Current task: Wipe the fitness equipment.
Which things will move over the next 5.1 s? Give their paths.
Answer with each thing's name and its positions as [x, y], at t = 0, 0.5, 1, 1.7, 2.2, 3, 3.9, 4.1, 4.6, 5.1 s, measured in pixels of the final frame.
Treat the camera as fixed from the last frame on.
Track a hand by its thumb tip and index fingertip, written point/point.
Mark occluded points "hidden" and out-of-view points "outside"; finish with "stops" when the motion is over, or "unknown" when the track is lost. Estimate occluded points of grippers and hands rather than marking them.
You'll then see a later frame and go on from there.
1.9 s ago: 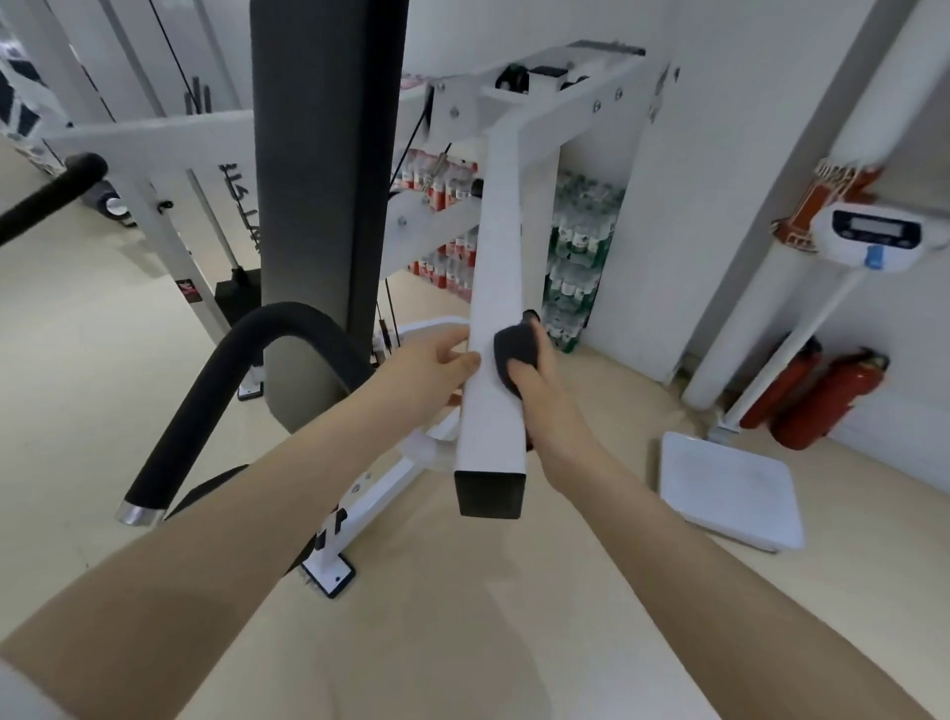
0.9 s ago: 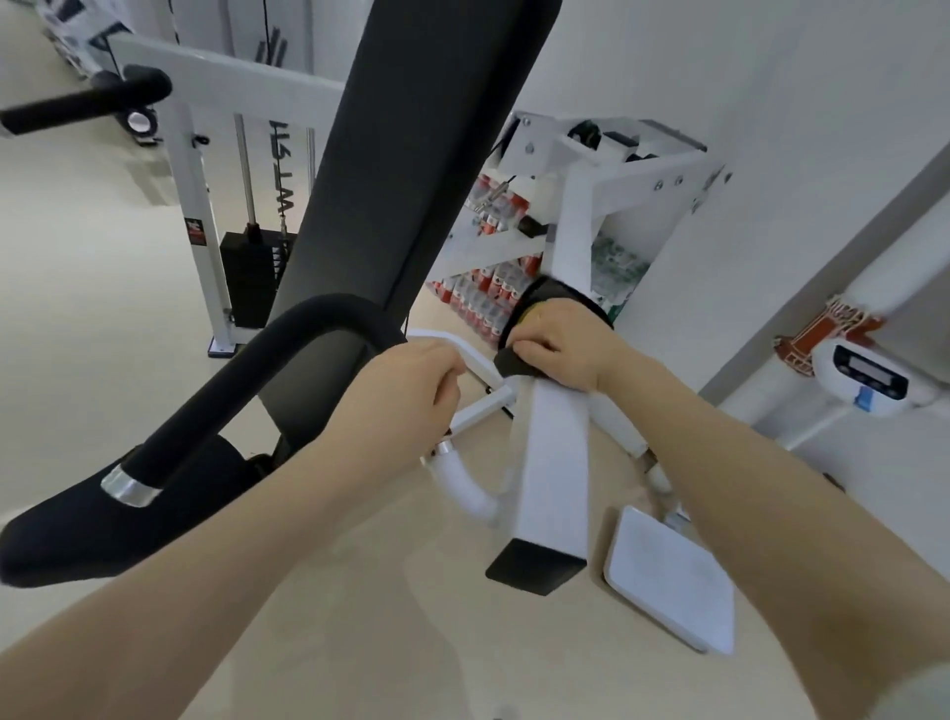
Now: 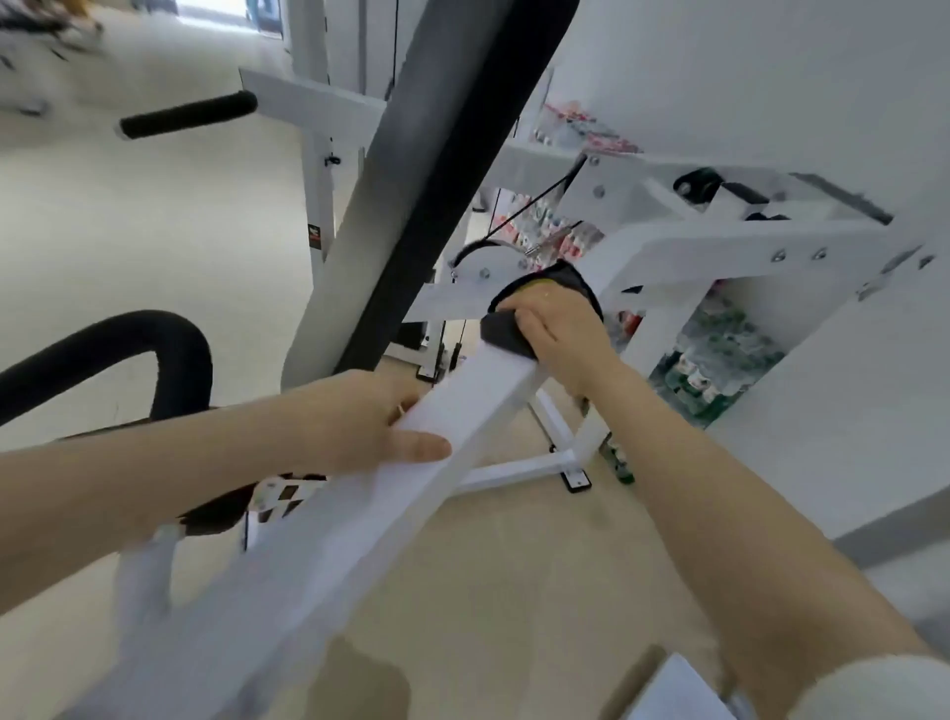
dark gray and yellow cleaning cloth: [534, 306] [590, 257] [660, 223] [649, 227] [657, 241] [709, 228] [853, 228] [828, 227] [872, 233] [836, 227]
left hand: [453, 445]/[435, 434] [540, 329]/[529, 316] [614, 269]/[578, 259] [624, 267]/[603, 245] [612, 266]/[585, 248] [641, 280]/[645, 233] [724, 277]/[714, 243] [764, 271]/[758, 234] [795, 246]/[781, 215] [754, 254]/[749, 201]
right hand: [521, 305]/[501, 313] [582, 268]/[555, 266] [639, 221]/[619, 221] [630, 238]/[609, 232] [628, 271]/[636, 230] [679, 244]/[669, 223] [831, 226]/[815, 222] [807, 233]/[793, 221] [854, 233]/[854, 218] [803, 232]/[793, 215]

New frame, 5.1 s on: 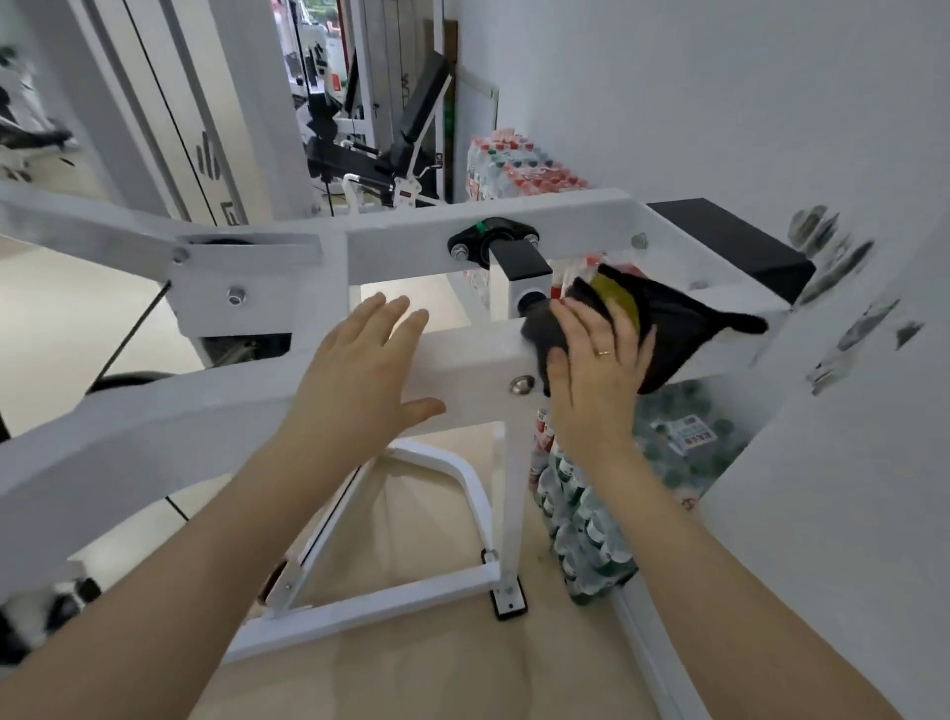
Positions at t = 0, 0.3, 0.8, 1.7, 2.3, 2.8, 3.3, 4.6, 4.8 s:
dark gray and yellow cleaning cloth: [626, 324] [364, 346] [402, 349] [688, 298] [668, 273] [653, 268] [633, 252] [563, 244] [579, 209]
left hand: [443, 396]/[423, 298] [316, 412]/[289, 338] [350, 412]/[331, 344] [636, 338]/[589, 305] [563, 299]/[579, 284] [545, 296]/[555, 292] [561, 278]/[581, 271] [542, 242]/[543, 225] [497, 256]/[499, 206]
right hand: [556, 340]/[556, 303] [300, 369]/[316, 345] [385, 326]/[405, 332] [681, 281]/[684, 302] [658, 271]/[649, 282] [642, 270]/[642, 279] [616, 258]/[612, 265] [568, 232]/[555, 231] [576, 201]/[561, 184]

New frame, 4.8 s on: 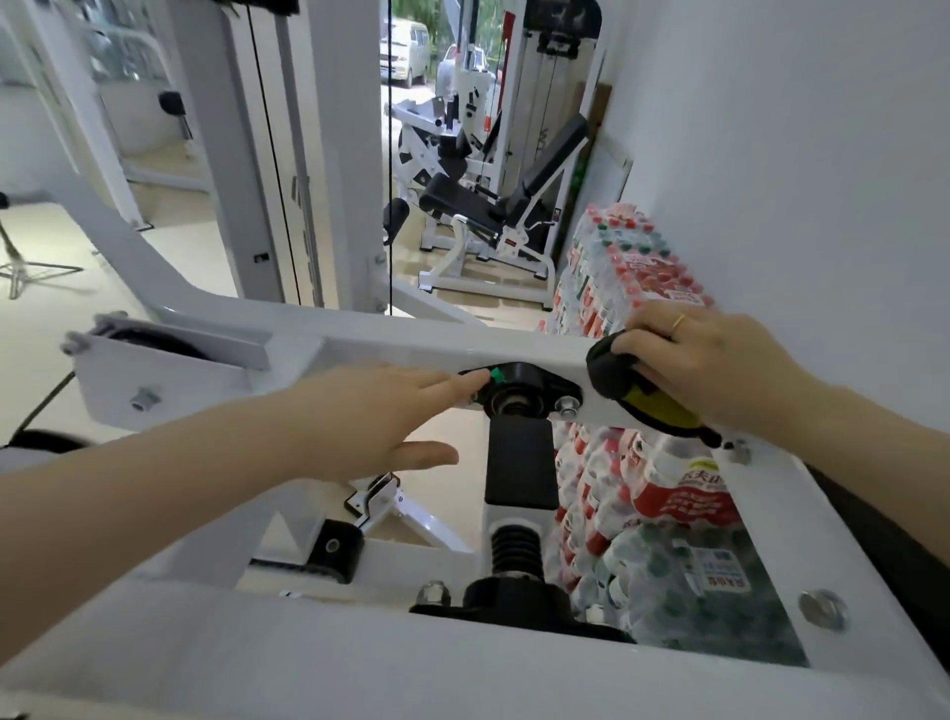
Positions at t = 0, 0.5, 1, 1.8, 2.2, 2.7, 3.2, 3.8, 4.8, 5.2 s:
dark gray and yellow cleaning cloth: [641, 389] [487, 389] [432, 397] [299, 424] [279, 453] [221, 411] [303, 317] [239, 445] [153, 355] [179, 369]
left hand: [470, 457]/[507, 370] [253, 466]/[296, 347] [227, 479]/[293, 370] [178, 522]/[278, 390] [181, 520]/[280, 384] [119, 504]/[219, 336] [133, 504]/[216, 332] [164, 441]/[212, 330] outside/[21, 334] outside/[22, 323]
right hand: [641, 374]/[622, 348] [458, 354]/[427, 355] [412, 366]/[412, 350] [279, 381]/[293, 379] [255, 430]/[271, 410] [187, 441]/[195, 423] [301, 287]/[284, 264] [223, 438]/[195, 430] [136, 398]/[154, 412] [148, 426]/[179, 438]

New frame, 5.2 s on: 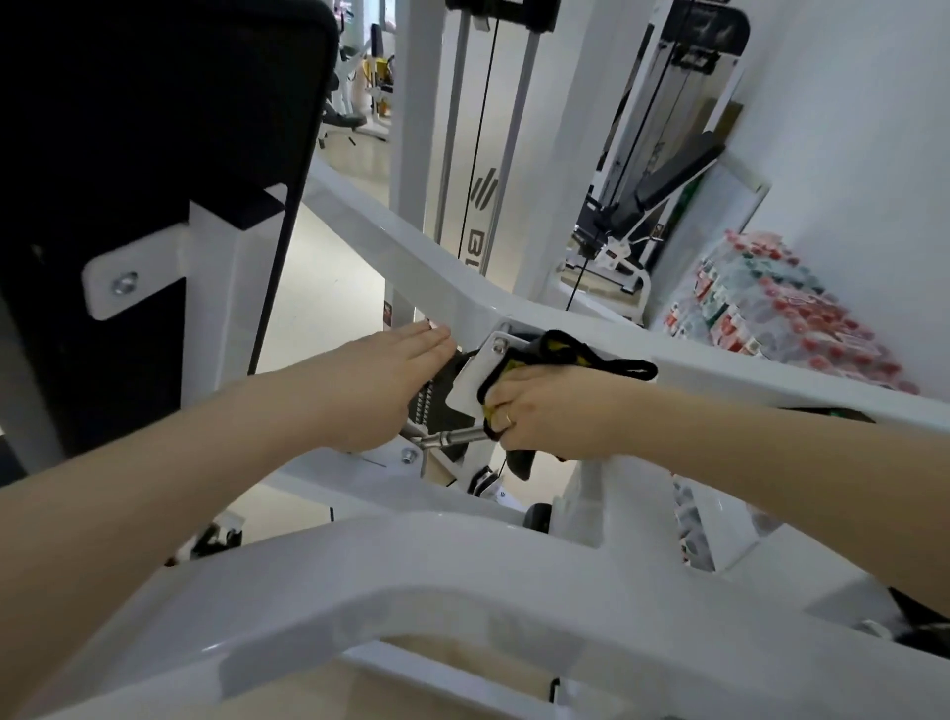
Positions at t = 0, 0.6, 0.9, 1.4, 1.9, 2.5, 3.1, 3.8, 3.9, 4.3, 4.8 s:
dark gray and yellow cleaning cloth: [542, 371] [549, 368] [571, 371] [447, 343] [264, 275] [251, 322] [215, 293] [277, 282] [397, 292] outside outside
left hand: [399, 382]/[457, 318] [426, 391]/[495, 330] [422, 385]/[492, 347] [271, 380]/[333, 313] [120, 342]/[150, 311] [94, 379]/[106, 365] [81, 373]/[74, 384] [49, 416]/[36, 430] [143, 396]/[88, 426] outside [507, 665]/[551, 608]
right hand: [522, 420]/[526, 432] [535, 355]/[550, 336] [548, 360]/[564, 337] [426, 283]/[439, 268] [274, 282]/[257, 247] [264, 301]/[247, 263] [199, 310]/[185, 283] [299, 246]/[288, 199] [437, 243]/[418, 176] outside outside

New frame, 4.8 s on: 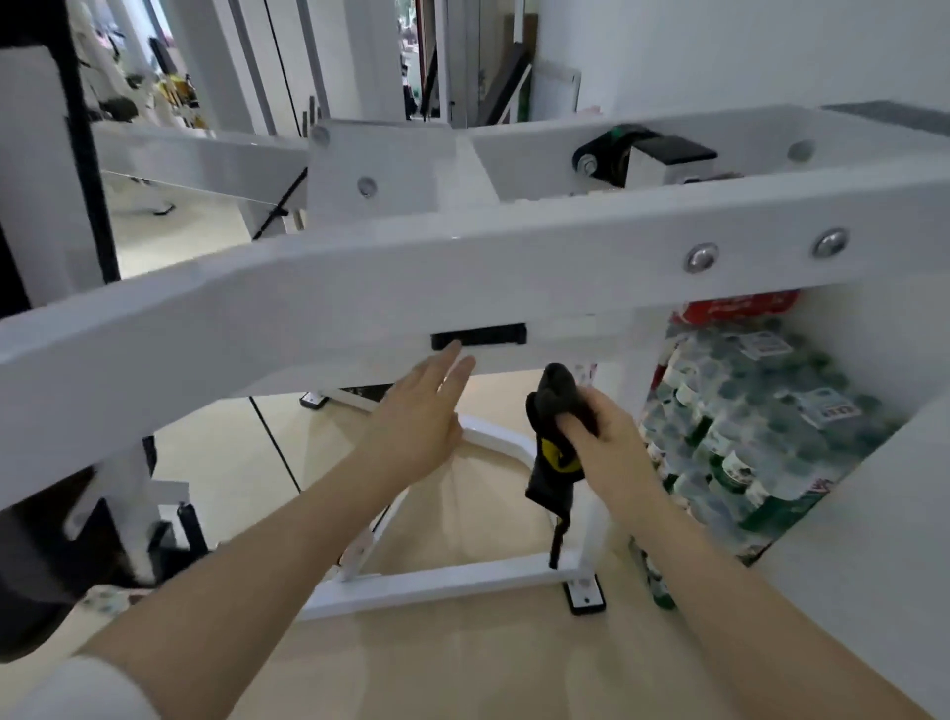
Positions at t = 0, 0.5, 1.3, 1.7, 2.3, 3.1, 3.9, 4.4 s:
dark gray and yellow cleaning cloth: [558, 438] [585, 349] [549, 342] [545, 346] [575, 350] [402, 362] [249, 369] [330, 360]
left hand: [444, 410]/[462, 352] [461, 399]/[460, 354] [435, 387]/[472, 351] [441, 380]/[473, 352] [438, 381]/[471, 345] [231, 409]/[218, 361] [134, 435]/[103, 384] [270, 423]/[261, 374]
right hand: [559, 411]/[548, 400] [594, 357]/[592, 329] [540, 370]/[539, 332] [522, 359]/[535, 325] [548, 362]/[576, 328] [370, 370]/[380, 337] [228, 389]/[212, 353] [295, 377]/[300, 344]

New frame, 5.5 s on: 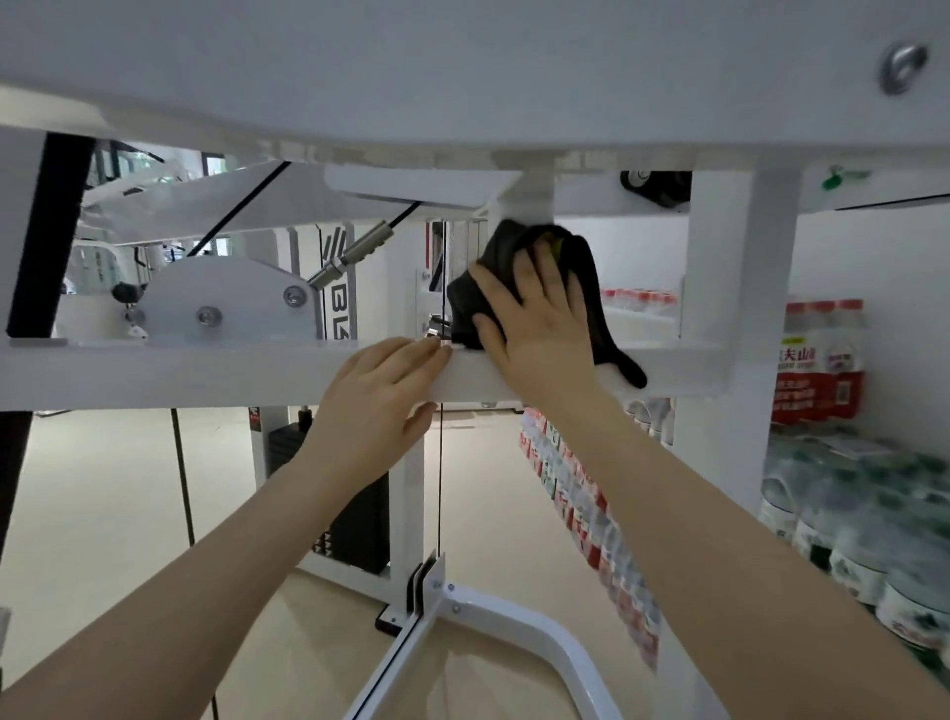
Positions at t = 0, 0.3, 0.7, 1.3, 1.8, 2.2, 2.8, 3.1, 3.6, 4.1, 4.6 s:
dark gray and yellow cleaning cloth: [527, 290] [525, 274] [539, 266] [605, 343] [671, 336] [668, 312] [748, 294] [739, 285] [741, 464] [742, 503] [753, 521]
left hand: [431, 396]/[438, 351] [431, 398]/[438, 354] [430, 400]/[439, 352] [429, 441]/[436, 358] [616, 428]/[629, 360] [630, 406]/[630, 343] [668, 405]/[645, 345] [673, 422]/[660, 355] [687, 489]/[683, 422] [711, 485]/[701, 451] [724, 478]/[705, 447]
right hand: [485, 309]/[485, 264] [484, 280]/[486, 233] [533, 256]/[560, 231] [604, 360]/[610, 311] [700, 351]/[679, 318] [694, 316]/[672, 299] [714, 321]/[775, 253] [703, 319]/[756, 238] [696, 490]/[771, 405] [718, 486]/[731, 447] [731, 519]/[740, 466]

